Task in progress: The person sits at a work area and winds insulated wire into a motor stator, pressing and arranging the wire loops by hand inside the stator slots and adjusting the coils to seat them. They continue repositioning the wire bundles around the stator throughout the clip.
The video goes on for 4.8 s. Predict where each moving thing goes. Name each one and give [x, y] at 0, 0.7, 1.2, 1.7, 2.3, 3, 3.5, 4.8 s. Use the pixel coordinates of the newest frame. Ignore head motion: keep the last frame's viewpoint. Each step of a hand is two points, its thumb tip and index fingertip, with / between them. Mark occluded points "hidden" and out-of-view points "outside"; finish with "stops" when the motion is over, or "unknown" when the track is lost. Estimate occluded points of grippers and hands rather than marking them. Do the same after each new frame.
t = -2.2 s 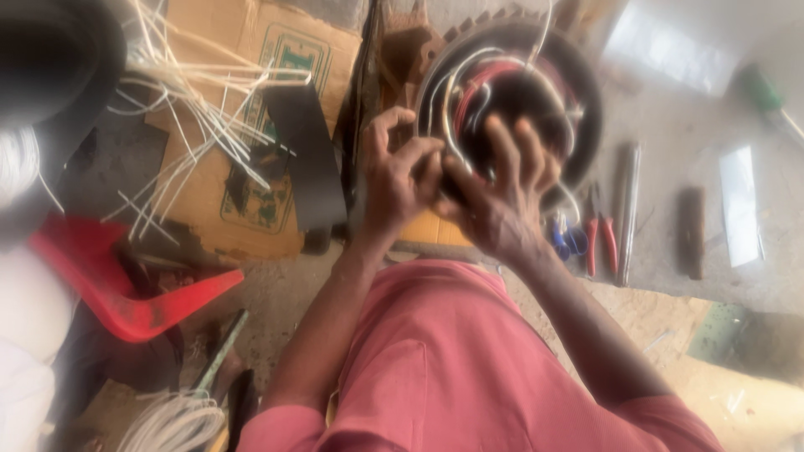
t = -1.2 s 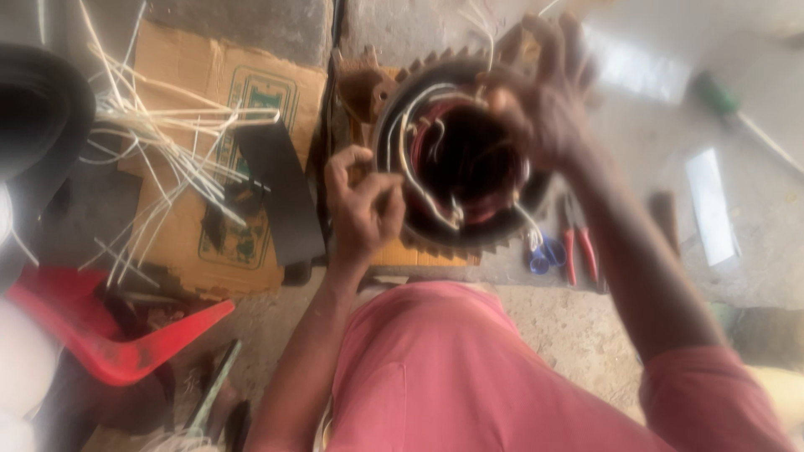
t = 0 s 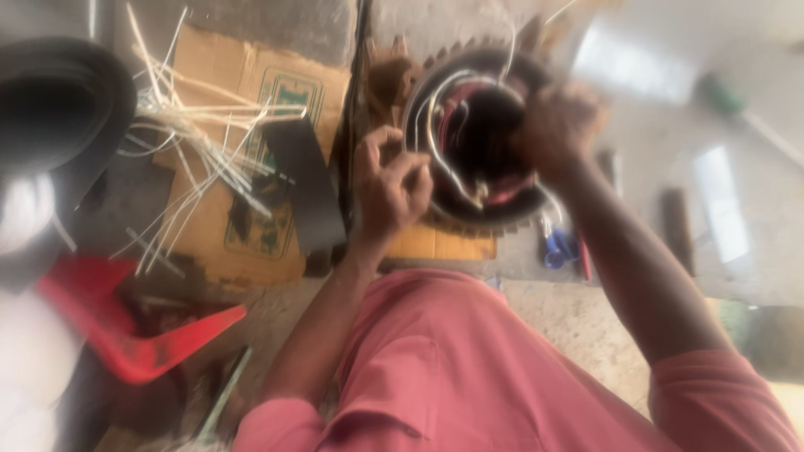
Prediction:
motor stator with wire windings: [485, 136] [484, 138] [469, 148] [461, 147] [468, 139] [482, 138] [486, 149] [484, 136]
left hand: [422, 167]/[419, 162] [425, 165]/[418, 162] [491, 81]/[479, 42] [476, 84]/[459, 50] [478, 100]/[461, 66] [496, 78]/[487, 35] [498, 91]/[489, 46] [458, 79]/[441, 81]
right hand: [513, 136]/[554, 104] [511, 88]/[510, 78] [493, 96]/[492, 92] [534, 130]/[533, 129] [512, 205]/[516, 166] [437, 227]/[470, 203] [437, 244]/[457, 238] [516, 230]/[524, 162]

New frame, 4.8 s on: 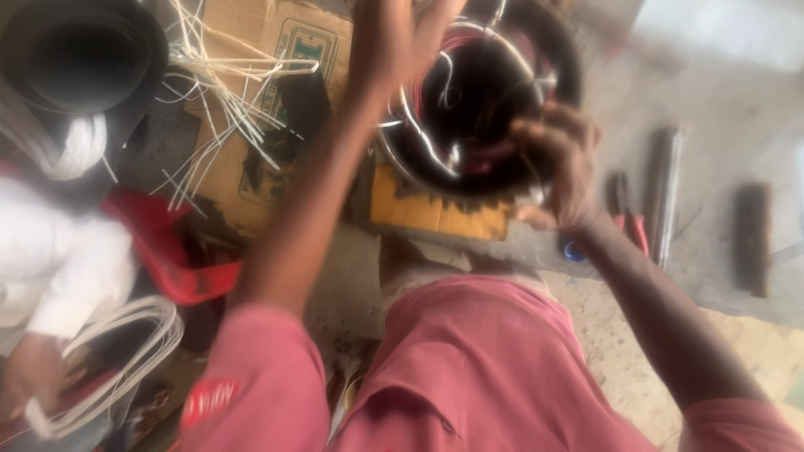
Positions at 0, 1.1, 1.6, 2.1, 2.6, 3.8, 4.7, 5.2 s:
left hand: [445, 24]/[430, 27] [476, 194]/[459, 145] [420, 161]/[414, 120] [461, 60]/outside [463, 64]/outside [443, 171]/[427, 187] [422, 209]/[434, 167] [416, 223]/[405, 236]
right hand: [510, 208]/[529, 130] [498, 186]/[541, 134] [503, 203]/[544, 140] [498, 204]/[537, 138] [499, 206]/[533, 138] [482, 188]/[528, 135] [441, 170]/[449, 158] [444, 163]/[444, 162]

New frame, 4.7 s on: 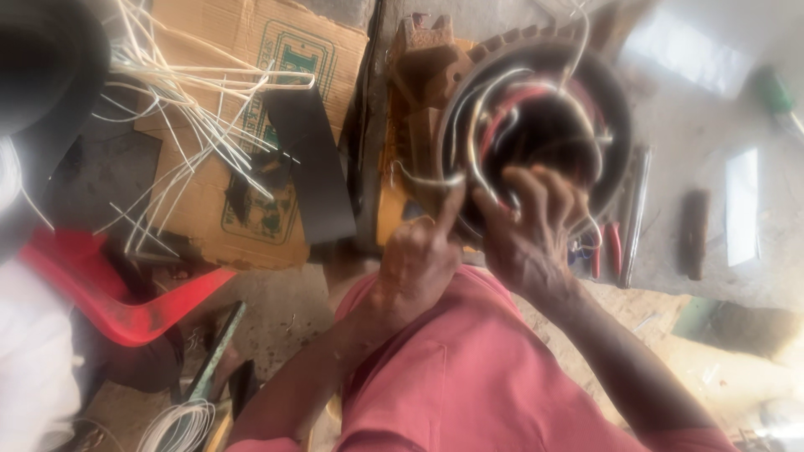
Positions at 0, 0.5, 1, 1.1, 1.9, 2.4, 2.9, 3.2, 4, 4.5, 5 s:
motor stator with wire windings: [533, 138] [534, 141] [535, 137] [535, 138] [533, 145] [533, 145] [533, 145] [533, 145] [533, 145] [521, 143] [513, 131]
left hand: [437, 234]/[449, 193] [431, 248]/[424, 263] [439, 246]/[434, 251] [435, 245]/[431, 251] [424, 228]/[418, 236] [419, 227]/[414, 234] [434, 224]/[431, 229] [438, 220]/[434, 226] [492, 146]/[476, 149] [529, 58]/[520, 2] [528, 55]/outside
right hand: [468, 202]/[479, 192] [471, 195]/[474, 196] [461, 195]/[475, 192] [475, 180]/[472, 181] [565, 74]/[547, 76] [558, 121]/[573, 110] [547, 128]/[610, 74] [529, 83]/[522, 71] [560, 66]/[547, 64] [554, 75]/[541, 69] [591, 116]/[572, 118]

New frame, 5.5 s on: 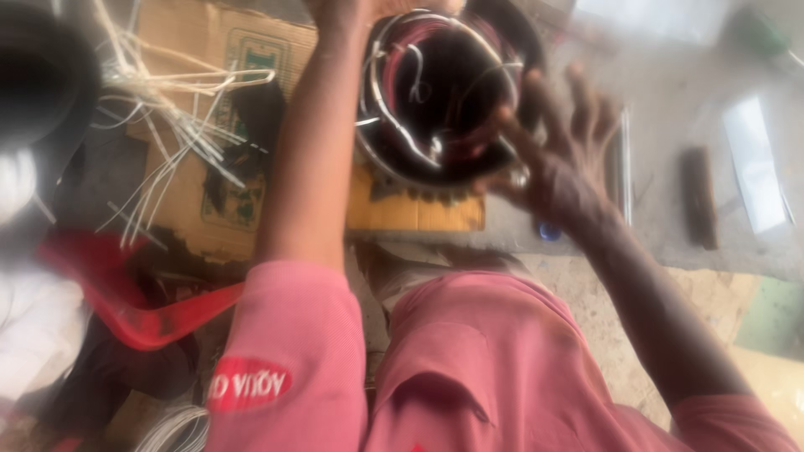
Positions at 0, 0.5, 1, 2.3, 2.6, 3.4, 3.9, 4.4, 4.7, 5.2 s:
motor stator with wire windings: [450, 90] [457, 88] [460, 98] [452, 87] [455, 95] [448, 73] [448, 84] [444, 84] [450, 92] [452, 83]
left hand: [448, 46]/outside [476, 20]/outside [475, 36]/outside [442, 40]/[431, 27] [460, 213]/[452, 185] [464, 189]/[450, 143] [442, 187]/[389, 124] [416, 70]/outside [391, 81]/outside [438, 74]/outside
right hand: [474, 182]/[493, 111] [414, 191]/[451, 172] [423, 201]/[445, 179] [465, 209]/[498, 119] [470, 204]/[509, 122] [463, 189]/[503, 111] [464, 201]/[502, 121] [452, 208]/[485, 126] [444, 214]/[477, 136] [448, 198]/[484, 124]

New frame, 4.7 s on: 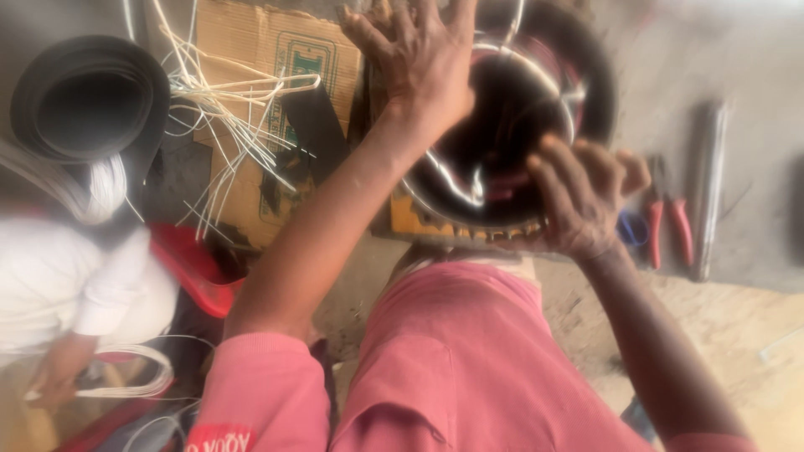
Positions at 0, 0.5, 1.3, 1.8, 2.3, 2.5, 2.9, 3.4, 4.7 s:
motor stator with wire windings: [502, 116] [509, 105] [508, 104] [507, 105] [503, 103] [504, 99] [506, 98] [508, 101] [506, 110]
left hand: [442, 85]/outside [492, 88]/outside [445, 169]/[419, 123] [430, 142]/[414, 142] [425, 146]/[401, 116] [421, 146]/[374, 95] [417, 143]/[364, 84] [427, 140]/[378, 78] [432, 149]/[386, 78]
right hand: [491, 232]/[532, 152] [496, 217]/[541, 144] [505, 215]/[555, 135] [505, 241]/[546, 147] [419, 247]/[442, 163] [422, 253]/[438, 165] [416, 243]/[445, 161] [425, 201]/[447, 137] [437, 184]/[453, 108]

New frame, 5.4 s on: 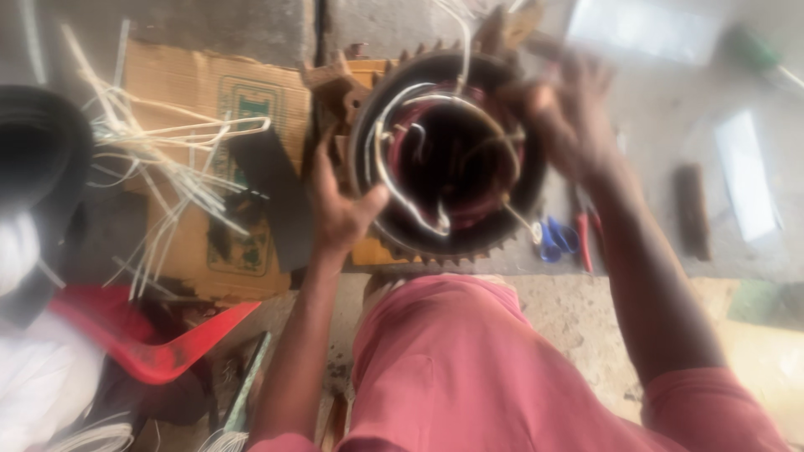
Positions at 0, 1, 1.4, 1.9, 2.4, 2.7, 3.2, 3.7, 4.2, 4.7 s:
motor stator with wire windings: [448, 153] [454, 142] [450, 147] [443, 149] [445, 144] [446, 137] [458, 133] [458, 139] [453, 145] [449, 142]
left hand: [381, 187]/[340, 120] [390, 182]/[340, 116] [375, 167]/[336, 116] [448, 79]/[432, 33] [451, 77]/[432, 24] [455, 68]/[439, 17] [469, 65]/[450, 18] [463, 68]/[447, 13] [456, 71]/[438, 22] [454, 72]/[436, 17]
right hand: [505, 123]/[504, 118] [442, 169]/[418, 131] [485, 97]/[475, 91] [497, 98]/[479, 92] [541, 132]/[523, 125] [511, 177]/[512, 157] [447, 228]/[469, 195] [409, 245]/[436, 226] [430, 206]/[442, 197] [546, 126]/[535, 118]

